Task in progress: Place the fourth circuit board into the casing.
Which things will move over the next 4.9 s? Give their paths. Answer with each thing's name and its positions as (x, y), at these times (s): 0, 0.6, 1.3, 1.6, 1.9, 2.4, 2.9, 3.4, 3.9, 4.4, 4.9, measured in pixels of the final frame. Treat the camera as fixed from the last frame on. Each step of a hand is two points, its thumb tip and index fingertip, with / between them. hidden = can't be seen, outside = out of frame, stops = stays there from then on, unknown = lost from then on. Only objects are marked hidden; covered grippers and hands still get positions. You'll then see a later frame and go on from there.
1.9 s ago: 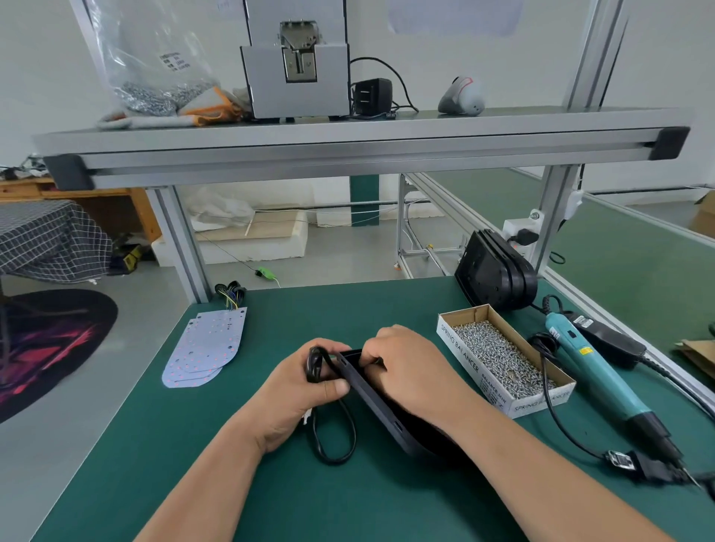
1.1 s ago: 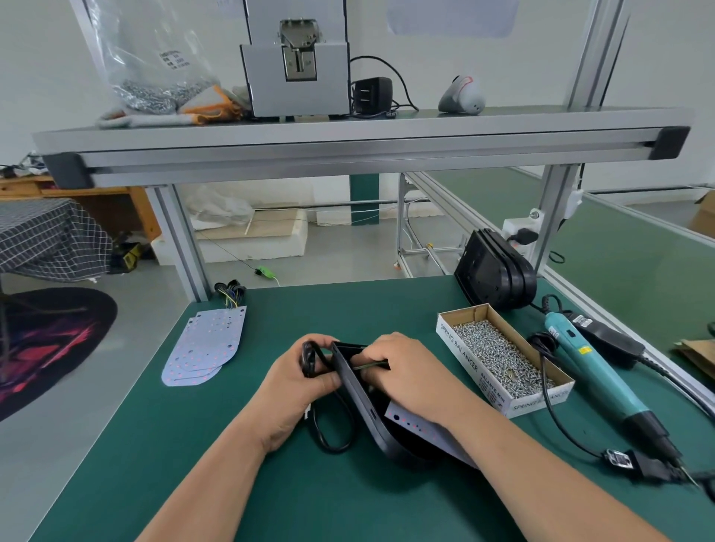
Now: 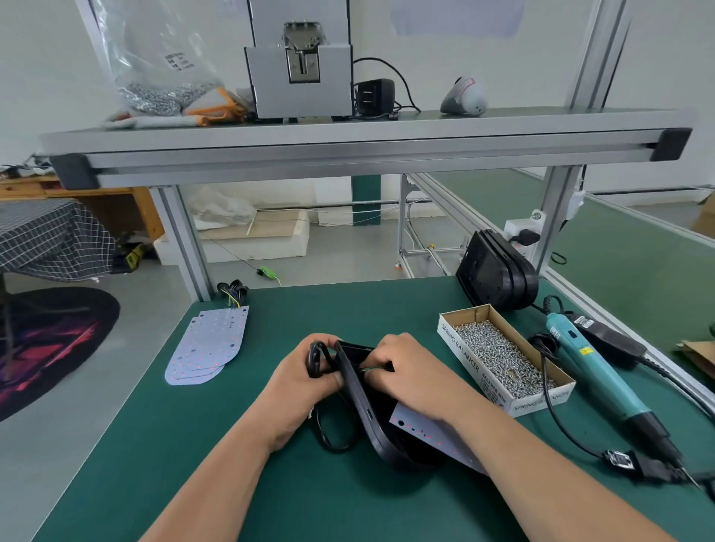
black plastic casing: (382, 411) (388, 412) (376, 404) (376, 402) (372, 402) (382, 377) (390, 371) (393, 367) (395, 373) (379, 355) (387, 371)
white LED circuit board: (436, 436) (437, 433) (448, 429) (443, 420) (428, 408) (430, 384) (415, 377) (403, 365) (402, 375) (384, 357) (388, 373)
black cable with white connector: (316, 413) (325, 414) (318, 407) (320, 405) (316, 353) (345, 416) (347, 501) stops
left hand: (349, 378)/(344, 352) (353, 371)/(350, 341) (344, 367)/(338, 347) (339, 367)/(332, 348) (344, 357)/(344, 341) (330, 345)/(330, 337) (381, 368)/(374, 365) (386, 367)/(374, 350) (387, 368)/(384, 351) (376, 356)/(368, 342) (382, 371)/(373, 346)
right hand: (369, 372)/(366, 381) (374, 371)/(354, 375) (415, 370)/(420, 368) (419, 348)/(425, 359) (416, 340)/(419, 351) (436, 325)/(437, 336) (436, 319)/(438, 335) (421, 305)/(423, 316) (419, 331)/(406, 306) (418, 336)/(406, 315) (427, 318)/(412, 320)

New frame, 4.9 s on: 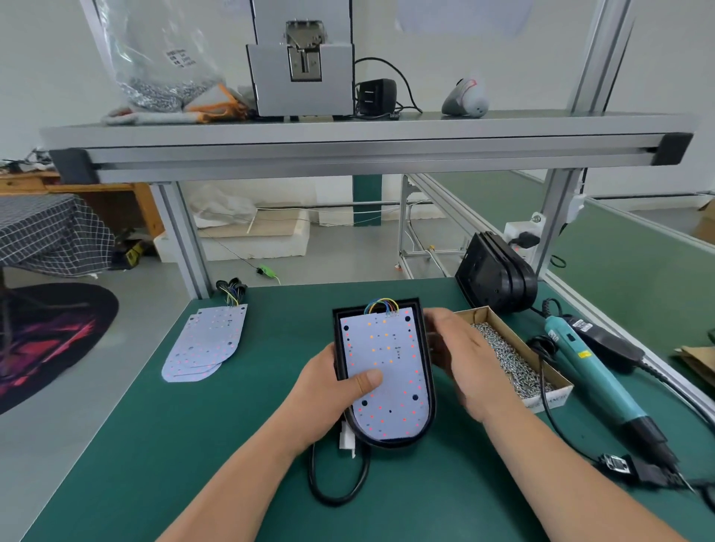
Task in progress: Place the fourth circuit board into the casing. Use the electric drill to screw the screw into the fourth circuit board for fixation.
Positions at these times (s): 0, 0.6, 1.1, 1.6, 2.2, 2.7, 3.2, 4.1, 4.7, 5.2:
black plastic casing: (384, 371) (395, 384) (382, 373) (386, 373) (410, 352) (413, 339) (391, 370) (394, 406) (408, 408) (433, 388)
white LED circuit board: (385, 373) (396, 385) (384, 374) (387, 373) (407, 354) (410, 342) (386, 373) (392, 407) (404, 408) (426, 390)
black cable with white connector: (338, 500) (338, 500) (338, 500) (338, 500) (346, 443) (359, 452) (343, 329) (339, 357) stops
teal electric screwdriver: (602, 381) (602, 381) (602, 381) (602, 381) (602, 381) (602, 381) (602, 381) (602, 381) (596, 370) (622, 354)
left hand: (379, 371)/(371, 346) (383, 369)/(379, 352) (369, 355)/(369, 348) (373, 349)/(372, 344) (291, 364)/(303, 331) (330, 386)/(347, 390) (338, 384)/(333, 390) (353, 362)/(352, 338) (362, 356)/(359, 328) (366, 334)/(371, 319)
right hand: (425, 319)/(410, 320) (409, 355)/(393, 360) (421, 327)/(399, 316) (403, 334)/(407, 320) (426, 329)/(420, 322) (433, 325)/(428, 317) (404, 341)/(406, 322) (396, 368)/(418, 366) (576, 357)/(590, 356) (592, 337)/(582, 348)

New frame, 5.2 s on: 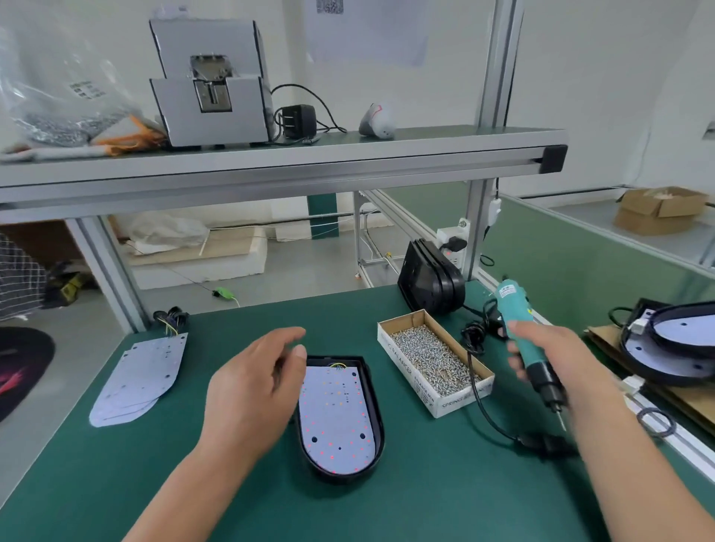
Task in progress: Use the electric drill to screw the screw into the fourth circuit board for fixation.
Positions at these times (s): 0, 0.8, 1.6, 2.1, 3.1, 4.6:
teal electric screwdriver: (527, 341) (534, 321) (536, 323) (529, 324) (440, 314) (442, 315)
left hand: (295, 351)/(301, 336) (442, 380)/(435, 379) (437, 365)/(443, 374) (416, 322)/(422, 326) (328, 373)/(337, 375) (347, 396)/(358, 384)
right hand: (506, 328)/(502, 339) (518, 306)/(508, 303) (521, 310)/(513, 306) (518, 308)/(509, 306) (429, 290)/(430, 290) (426, 292)/(429, 292)

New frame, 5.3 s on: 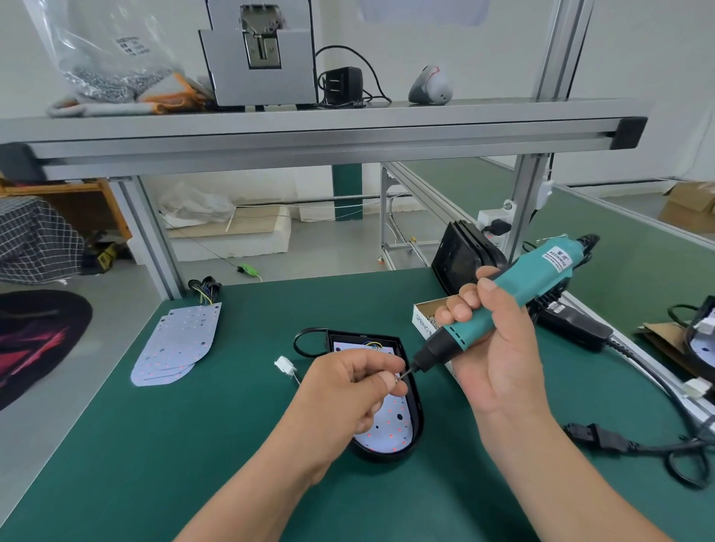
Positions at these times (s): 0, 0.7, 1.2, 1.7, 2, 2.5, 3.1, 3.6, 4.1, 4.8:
black plastic casing: (387, 405) (387, 405) (387, 405) (375, 394) (377, 393) (375, 394) (375, 395) (381, 399) stops
white LED circuit board: (388, 411) (388, 411) (388, 411) (373, 396) (374, 395) (370, 397) (369, 399) (383, 408) stops
teal electric screwdriver: (503, 300) (498, 306) (496, 310) (461, 319) (453, 322) (440, 323) (462, 310) (494, 311) (497, 312) (514, 305)
small silver screw: (400, 378) (401, 380) (401, 383) (387, 414) (380, 424) (378, 427) hidden hidden hidden hidden
small silver screw: hidden hidden hidden hidden hidden hidden hidden (331, 346) (368, 362) hidden
left hand: (383, 379)/(397, 367) (383, 377)/(397, 367) (355, 350)/(372, 347) (347, 372)/(324, 377) (343, 383)/(323, 387) (341, 389)/(319, 381) (344, 387)/(318, 382) (329, 354)/(344, 336) (365, 358)/(368, 345) (382, 371)/(374, 357)
right hand: (472, 282)/(477, 275) (469, 286)/(475, 283) (469, 289)/(474, 285) (425, 315)/(433, 305) (413, 324)/(420, 308) (395, 337)/(400, 322) (413, 325)/(415, 300) (463, 300)/(469, 290) (469, 295)/(476, 284) (489, 288)/(496, 276)

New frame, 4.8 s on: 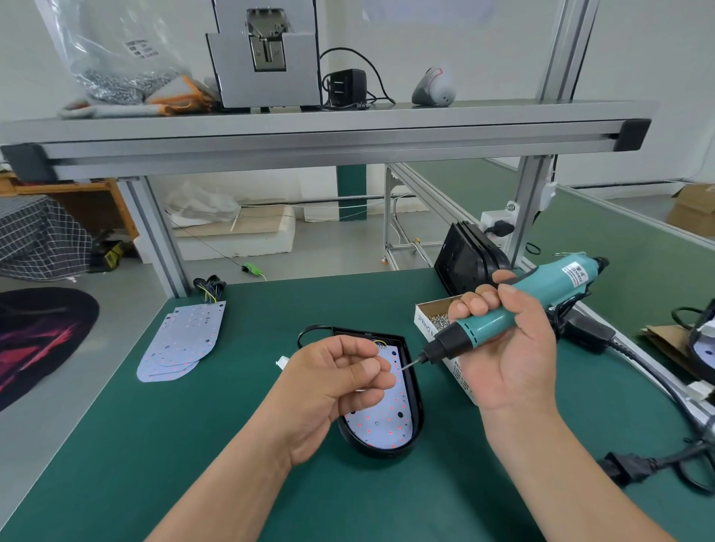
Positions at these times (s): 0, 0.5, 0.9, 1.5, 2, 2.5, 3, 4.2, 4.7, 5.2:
black plastic casing: (382, 398) (382, 398) (382, 398) (382, 398) (382, 398) (378, 392) (380, 397) (379, 398) (373, 385) (384, 386)
white LED circuit board: (382, 405) (382, 405) (382, 405) (382, 405) (382, 405) (376, 393) (376, 401) (372, 401) (367, 387) (384, 391)
teal electric screwdriver: (514, 305) (512, 306) (510, 305) (502, 303) (497, 313) (513, 308) (497, 300) (455, 286) (480, 300) (476, 310)
small silver screw: hidden hidden (395, 377) (392, 373) (391, 375) (408, 359) (408, 364) (402, 367) hidden hidden
left hand: (383, 369)/(375, 355) (383, 361)/(389, 366) (387, 383)/(396, 376) (382, 378)/(392, 371) (374, 368)/(385, 356) (359, 381)/(347, 381) (354, 393)/(347, 378) (354, 392)/(348, 378) (328, 357)/(327, 364) (308, 346)/(318, 347)
right hand: (489, 288)/(496, 277) (486, 288)/(491, 277) (481, 289)/(488, 281) (471, 284)/(477, 277) (473, 289)/(479, 291) (483, 289)/(494, 289) (460, 295)/(475, 288) (415, 300)/(422, 292) (445, 293)/(450, 284) (447, 300)/(452, 289)

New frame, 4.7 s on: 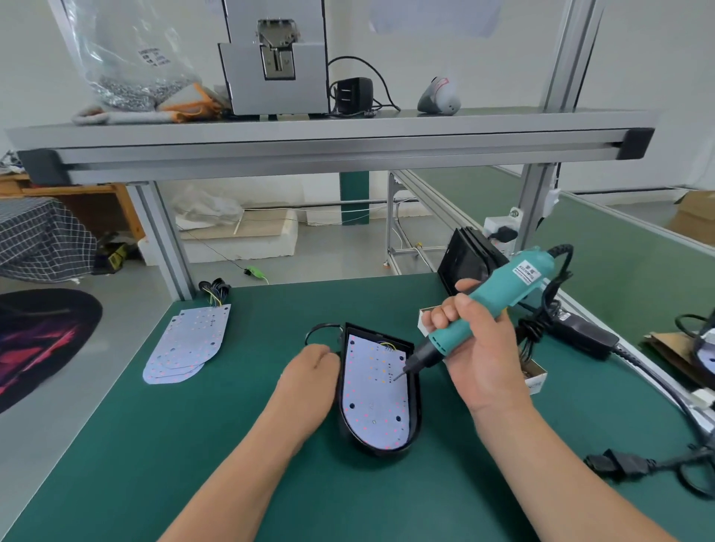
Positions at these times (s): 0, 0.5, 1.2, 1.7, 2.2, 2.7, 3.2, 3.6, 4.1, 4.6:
black plastic casing: (379, 389) (391, 390) (391, 390) (391, 390) (391, 390) (391, 390) (391, 390) (391, 390) (387, 388) (414, 418)
white LED circuit board: (375, 391) (392, 395) (392, 395) (392, 395) (392, 395) (392, 395) (392, 395) (392, 395) (385, 391) (411, 419)
left hand: (334, 361)/(332, 368) (313, 350)/(324, 351) (351, 353)/(358, 357) (369, 366)/(369, 364) (389, 381)/(386, 373) (386, 381)/(383, 374) (382, 384)/(385, 377) (378, 372)/(388, 368) (363, 364)/(344, 361) (385, 419)/(403, 401)
right hand: (450, 299)/(456, 289) (452, 305)/(457, 295) (450, 303)/(454, 294) (459, 296)/(464, 288) (474, 289)/(477, 282) (468, 292)/(473, 280) (457, 295)/(463, 284) (465, 295)/(467, 291) (468, 295)/(475, 290) (451, 297)/(460, 289)

